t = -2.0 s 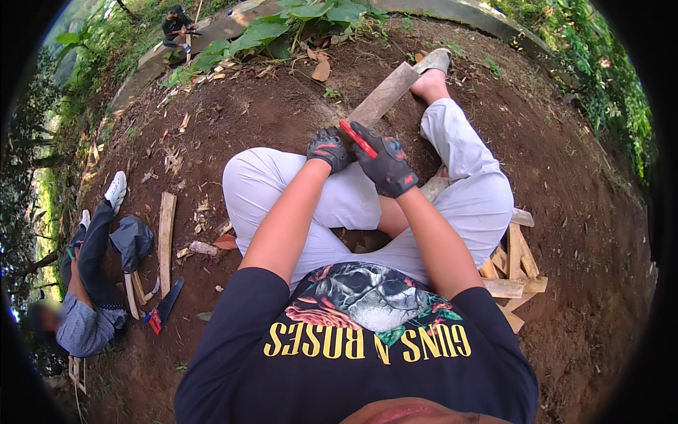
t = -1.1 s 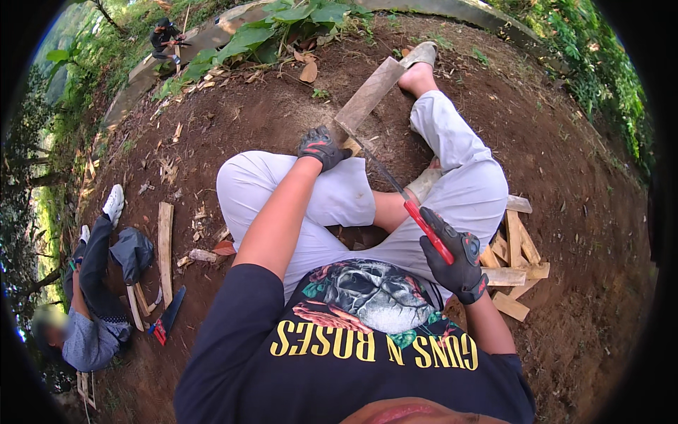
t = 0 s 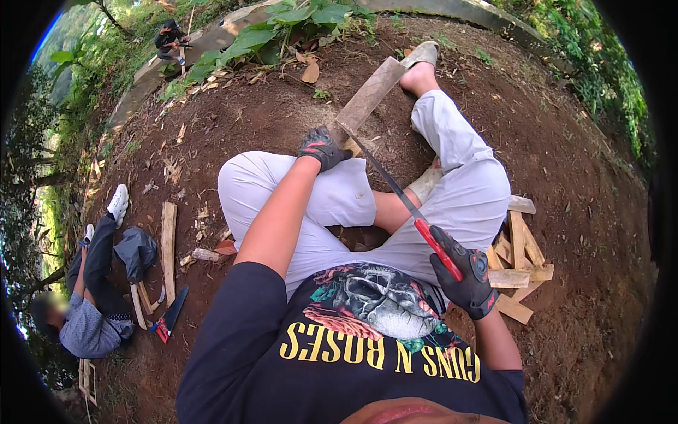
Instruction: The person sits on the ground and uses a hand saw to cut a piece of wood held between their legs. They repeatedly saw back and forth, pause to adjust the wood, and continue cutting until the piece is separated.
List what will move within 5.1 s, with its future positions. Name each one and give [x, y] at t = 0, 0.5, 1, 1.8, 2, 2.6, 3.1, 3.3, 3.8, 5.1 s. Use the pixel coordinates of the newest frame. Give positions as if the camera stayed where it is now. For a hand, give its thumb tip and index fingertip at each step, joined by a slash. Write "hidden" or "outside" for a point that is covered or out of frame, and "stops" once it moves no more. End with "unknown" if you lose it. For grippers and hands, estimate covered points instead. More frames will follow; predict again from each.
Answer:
hand saw with red handle and blue blade: [407, 201] [324, 114] [383, 171] [325, 119] [333, 114] [333, 120] [342, 123] [356, 140] [374, 164] [353, 134]
weathered wooden plank: [371, 95] [371, 96] [368, 96] [366, 95] [375, 93] [374, 99] [386, 102] [384, 106] [388, 109] [383, 103]
left hand: [352, 155]/[323, 129] [347, 155]/[333, 135] [349, 151]/[324, 127] [348, 150]/[338, 133] [350, 149]/[345, 133] [341, 145]/[324, 132] [354, 154]/[323, 125] [357, 157]/[323, 128] [362, 161]/[331, 134] [360, 148]/[329, 128]
right hand: [436, 261]/[434, 232] [339, 145]/[337, 125] [409, 211]/[408, 184] [343, 148]/[333, 120] [348, 146]/[341, 120] [343, 146]/[339, 123] [353, 152]/[353, 125] [368, 169]/[370, 146] [393, 200]/[395, 173] [369, 165]/[368, 141]

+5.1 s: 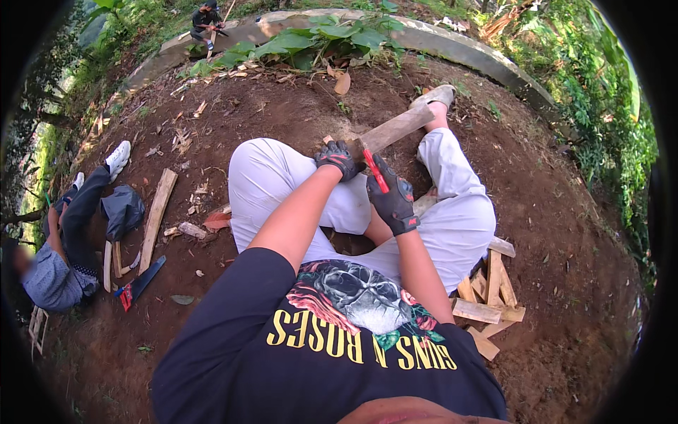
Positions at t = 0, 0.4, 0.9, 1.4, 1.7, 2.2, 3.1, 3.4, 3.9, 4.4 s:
hand saw with red handle and blue blade: [364, 148] [386, 192] [367, 154] [374, 163] [393, 207] [349, 127] [349, 124] [364, 150] [369, 157] [381, 174]
right hand: [372, 179]/[375, 158] [398, 229]/[400, 204] [378, 184]/[378, 161] [384, 201]/[388, 173] [407, 249]/[410, 222] [355, 149]/[358, 130] [359, 148]/[363, 136] [370, 180]/[375, 158] [375, 187]/[380, 166] [390, 215]/[396, 191]

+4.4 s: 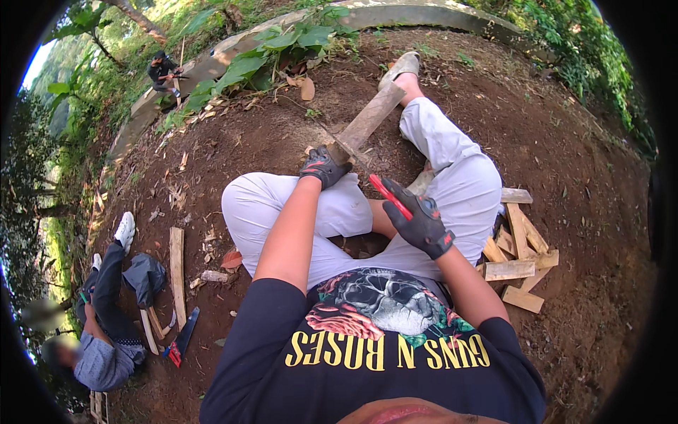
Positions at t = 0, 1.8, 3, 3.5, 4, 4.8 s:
hand saw with red handle and blue blade: [366, 170] [322, 135] [371, 177] [323, 132] [380, 185] [348, 152]
weathered wooden plank: [370, 118] [368, 111] [370, 119] [367, 115] [376, 119] [385, 137]
left hand: [351, 170]/[327, 145] [332, 168]/[333, 155] [339, 169]/[329, 154] [334, 169]/[324, 149] [344, 169]/[334, 158] [342, 170]/[317, 150]
right hand: [388, 207]/[386, 181] [334, 167]/[331, 142] [386, 221]/[383, 192] [332, 157]/[327, 136] [392, 225]/[389, 195] [361, 193]/[358, 167]

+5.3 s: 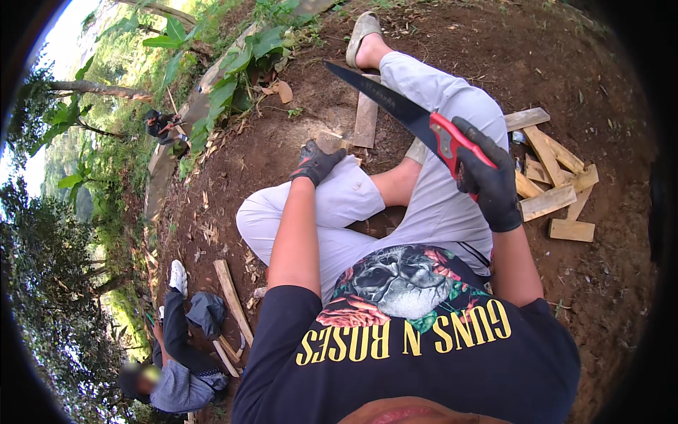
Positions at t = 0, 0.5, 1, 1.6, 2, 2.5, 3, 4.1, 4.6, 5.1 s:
hand saw with red handle and blue blade: [411, 114] [439, 83] [441, 83] [444, 85] [441, 86] [443, 85] stops
weathered wooden plank: [367, 113] [367, 113] [371, 109] [367, 105] [336, 110] [334, 127] [341, 94] [327, 102] stops
left hand: [344, 154]/[313, 143] [361, 123]/[318, 125] [397, 139]/[380, 128] [375, 120]/[356, 118] [333, 124]/[335, 116] [343, 150]/[317, 135] [342, 116]/[315, 101] [341, 119]/[308, 112] stops
right hand: [464, 152]/[456, 126] [494, 113]/[480, 93] [498, 117]/[481, 94] [498, 116]/[477, 90] [494, 115]/[476, 91] [494, 116]/[476, 90] [483, 111]/[468, 82] [489, 117]/[475, 89] stops

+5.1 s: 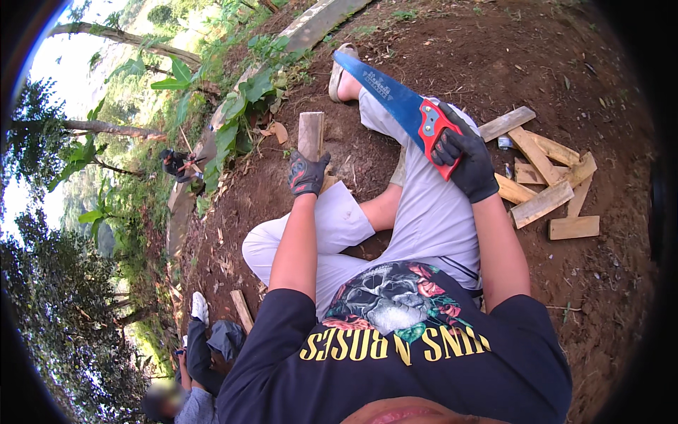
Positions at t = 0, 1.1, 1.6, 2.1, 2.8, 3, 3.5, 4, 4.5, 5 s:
hand saw with red handle and blue blade: [403, 106] [398, 105] [402, 103] [397, 113] [312, 185] [316, 178] [319, 179] [312, 176] [319, 172] [315, 182]
weathered wooden plank: [309, 144] [309, 130] [316, 123] [321, 123] stops
left hand: [328, 157]/[300, 157] [329, 142]/[299, 140] [337, 134]/[305, 132] [339, 139]/[309, 126] [342, 142]/[313, 127] [339, 144]/[310, 132] stops
right hand: [451, 131]/[438, 105] [448, 131]/[433, 104] [455, 130]/[442, 105] [459, 142]/[446, 117] [355, 214]/[329, 191] [351, 202]/[331, 183] [347, 196]/[342, 181] [336, 189]/[329, 177] [344, 185]/[339, 174] [338, 195]/[332, 184]

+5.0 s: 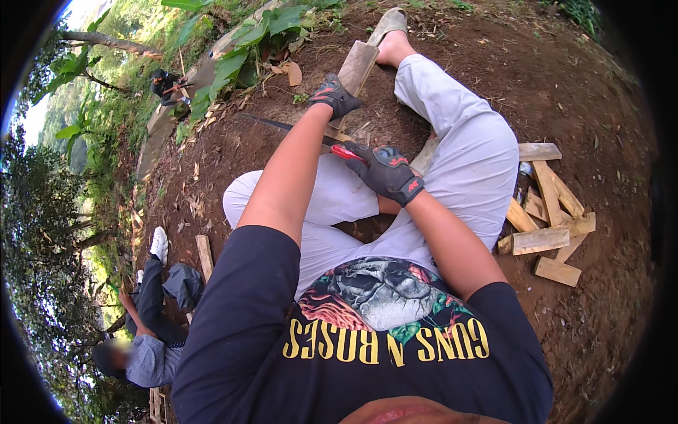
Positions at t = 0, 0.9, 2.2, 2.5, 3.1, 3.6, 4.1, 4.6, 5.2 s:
hand saw with red handle and blue blade: [327, 141] [336, 148] [367, 155] [378, 153] [386, 152] [392, 166] [369, 154] [384, 159] [424, 195]
weathered wooden plank: [351, 77] [348, 78] [360, 77] [359, 78] [359, 77] [358, 77] [362, 80] [367, 75] [360, 78]
left hand: [359, 104]/[330, 81] [358, 100]/[330, 83] [366, 94]/[348, 78] [362, 94]/[345, 79] [361, 87]/[345, 76] stops
right hand: [350, 164]/[345, 148] [348, 172]/[335, 142] [369, 165]/[359, 143] [410, 187]/[398, 159] [425, 186]/[413, 160] [430, 205]/[420, 179] [363, 162]/[355, 139] [374, 166]/[363, 145] [476, 257]/[478, 224]

